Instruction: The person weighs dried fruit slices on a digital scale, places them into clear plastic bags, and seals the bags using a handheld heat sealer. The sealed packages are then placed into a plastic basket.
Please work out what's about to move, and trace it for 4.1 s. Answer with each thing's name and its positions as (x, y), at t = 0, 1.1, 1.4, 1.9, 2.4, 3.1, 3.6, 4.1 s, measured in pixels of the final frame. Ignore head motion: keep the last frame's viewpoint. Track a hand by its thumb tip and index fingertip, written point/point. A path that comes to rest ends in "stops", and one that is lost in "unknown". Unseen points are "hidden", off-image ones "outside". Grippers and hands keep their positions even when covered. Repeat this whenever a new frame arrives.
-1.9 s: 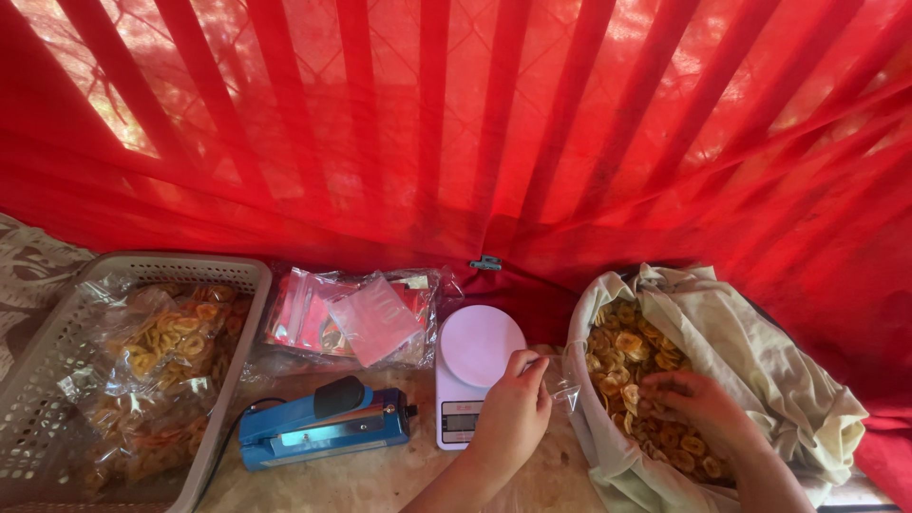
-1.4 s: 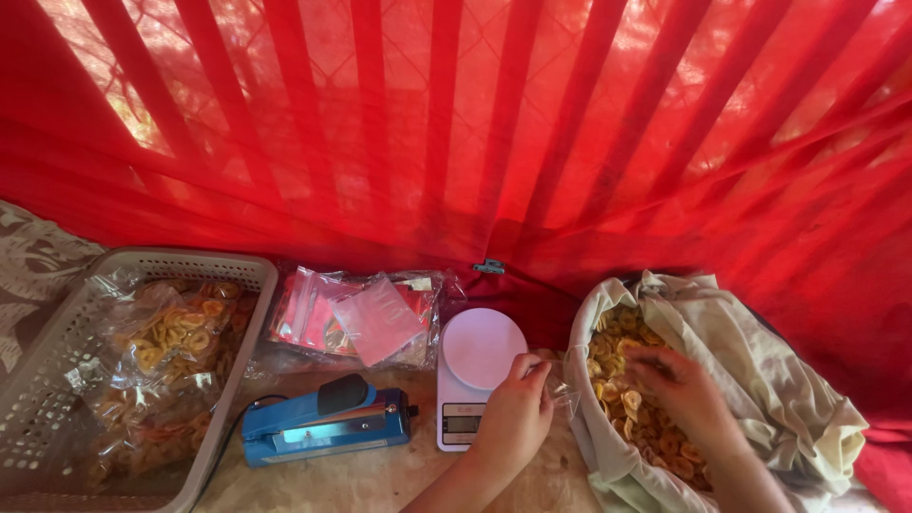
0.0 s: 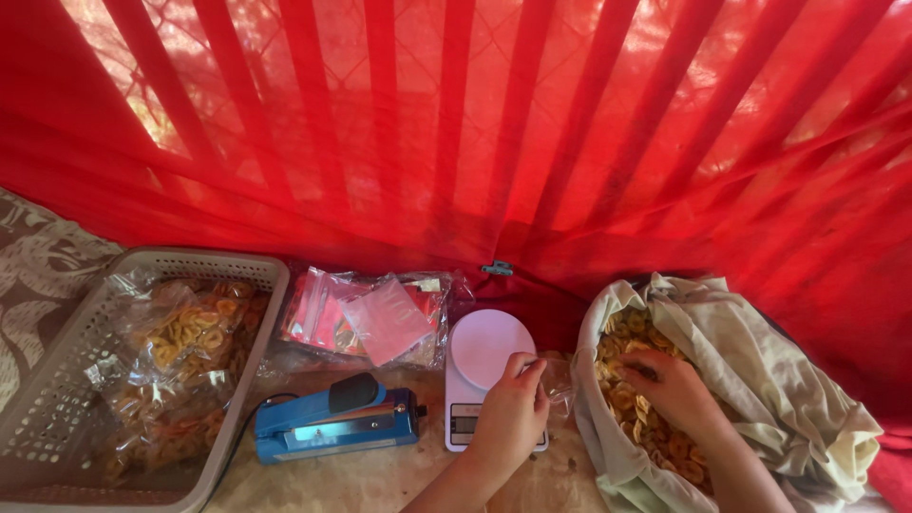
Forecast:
small clear plastic bag: (557, 386) (541, 373) stops
left hand: (543, 391)/(544, 366) (525, 377)/(525, 350) (528, 381)/(526, 353) (531, 372)/(530, 344) (532, 375)/(531, 349) stops
right hand: (624, 373)/(620, 357) (686, 455)/(701, 442) (660, 450)/(672, 418) (661, 462)/(677, 426) (675, 378)/(672, 364) (654, 390)/(642, 379) (660, 393)/(638, 379) (659, 390)/(642, 371)

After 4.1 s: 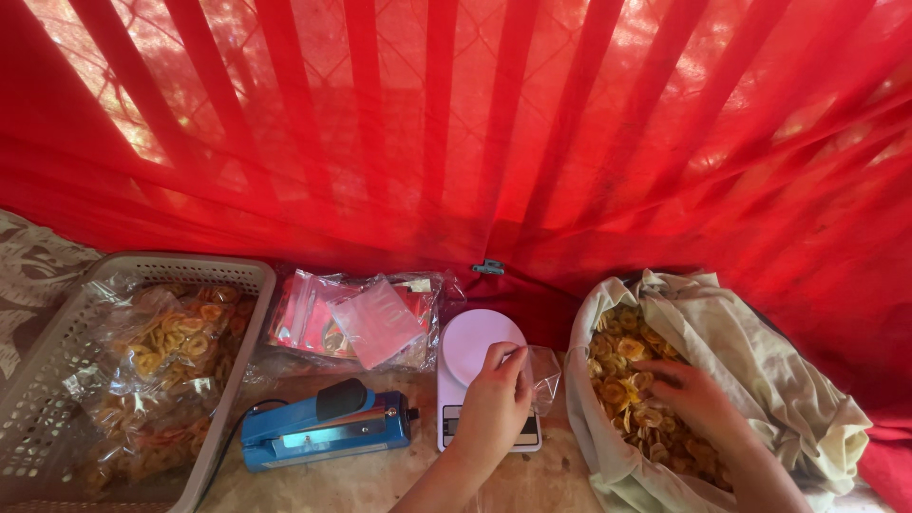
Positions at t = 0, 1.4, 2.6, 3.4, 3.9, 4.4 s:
small clear plastic bag: (542, 375) (554, 366) (579, 362) stops
left hand: (524, 379)/(525, 350) (583, 389)/(586, 370) (634, 383)/(632, 373) (617, 400)/(631, 382) (623, 403)/(632, 381) (630, 389)/(631, 379)
right hand: (653, 386)/(635, 368) (595, 385)/(593, 351) (661, 377)/(649, 367) (641, 389)/(635, 366) (637, 390)/(631, 363) (661, 389)/(647, 363)

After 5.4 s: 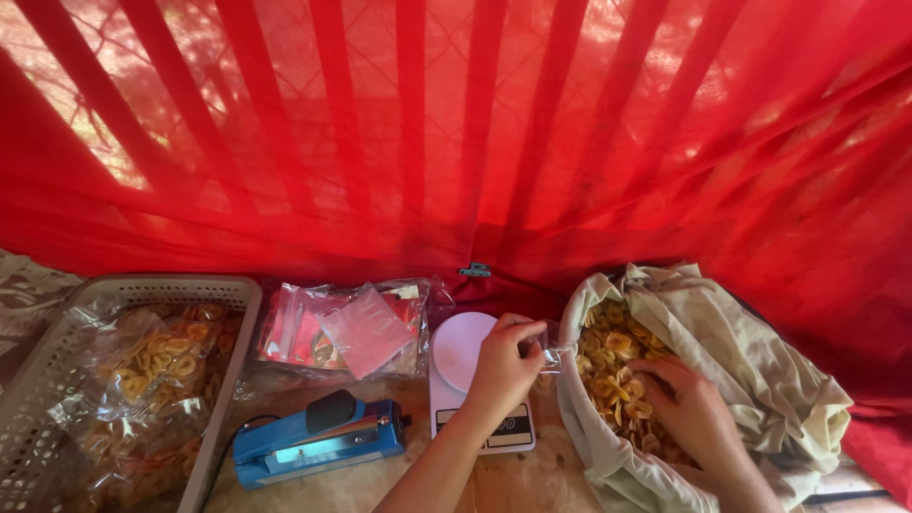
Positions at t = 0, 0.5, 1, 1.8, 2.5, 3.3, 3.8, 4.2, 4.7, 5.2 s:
small clear plastic bag: (549, 351) (547, 354) (553, 357) (549, 361) (530, 344) (547, 342) (552, 343) (552, 344) (551, 348) (552, 355)
left hand: (540, 349)/(544, 327) (536, 354)/(540, 333) (539, 363)/(546, 340) (534, 360)/(541, 340) (510, 334)/(519, 319) (531, 338)/(537, 320) (540, 350)/(546, 328) (534, 348)/(540, 327) (533, 351)/(540, 331) (538, 362)/(543, 340)
right hand: (641, 385)/(636, 369) (626, 393)/(627, 380) (634, 386)/(636, 380) (560, 364)/(552, 346) (646, 391)/(641, 380) (638, 385)/(636, 372) (601, 338)/(599, 315) (652, 385)/(647, 370) (651, 400)/(651, 374) (577, 358)/(571, 329)

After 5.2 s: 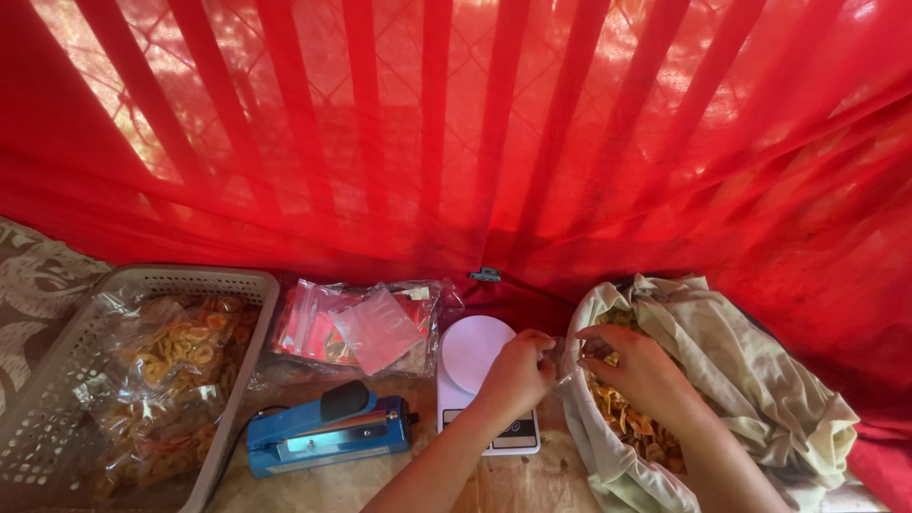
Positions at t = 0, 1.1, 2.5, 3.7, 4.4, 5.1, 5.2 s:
right hand: (586, 362)/(581, 334) (661, 417)/(663, 397) (597, 359)/(601, 349) (588, 358)/(583, 342) (673, 392)/(675, 382) (578, 349)/(575, 336) (583, 352)/(580, 340)

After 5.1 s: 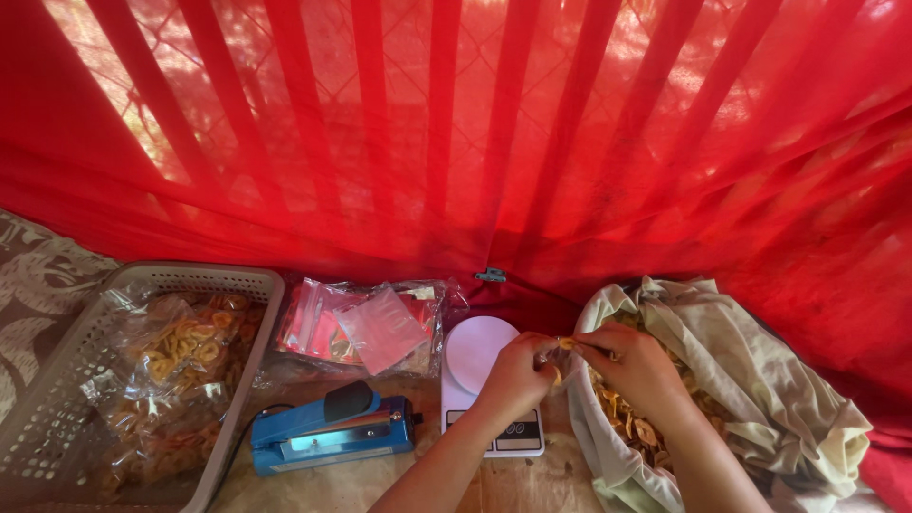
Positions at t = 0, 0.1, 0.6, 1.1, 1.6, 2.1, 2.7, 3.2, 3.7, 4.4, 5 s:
left hand: (550, 368)/(556, 344) (551, 365)/(556, 341) (550, 363)/(557, 338) (549, 368)/(556, 344) (548, 371)/(556, 347) (558, 373)/(555, 352) (546, 363)/(551, 338) (550, 366)/(557, 342) (567, 376)/(566, 351) (546, 360)/(551, 336) (554, 366)/(561, 343)
right hand: (581, 350)/(578, 337) (587, 353)/(583, 340) (642, 410)/(652, 405) (659, 416)/(675, 414) (648, 382)/(658, 382) (575, 364)/(575, 355) (635, 366)/(632, 355) (678, 427)/(669, 406) (590, 354)/(589, 345) (617, 351)/(617, 340) (672, 438)/(675, 429)

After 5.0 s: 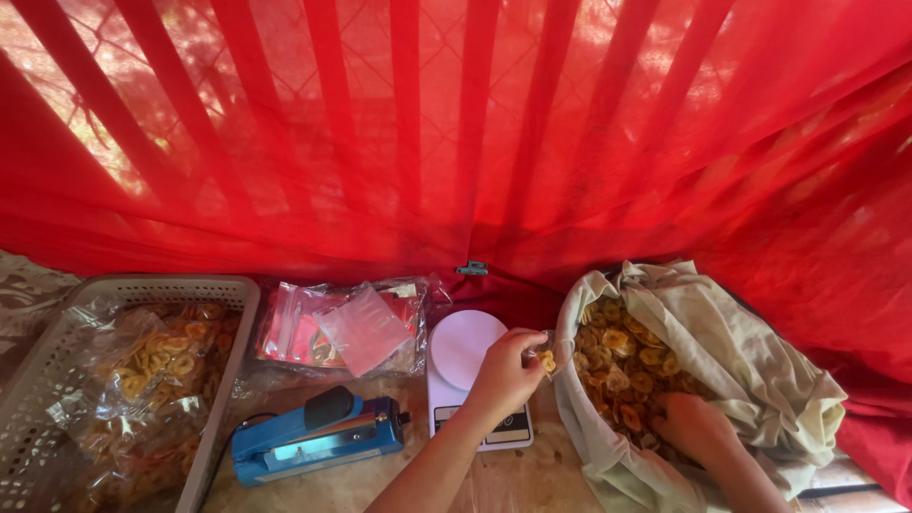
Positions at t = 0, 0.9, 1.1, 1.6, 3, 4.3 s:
right hand: (658, 423)/(660, 414) (637, 377)/(637, 368) (644, 400)/(658, 398) (589, 353)/(586, 343) (635, 398)/(643, 390) (626, 358)/(626, 346)

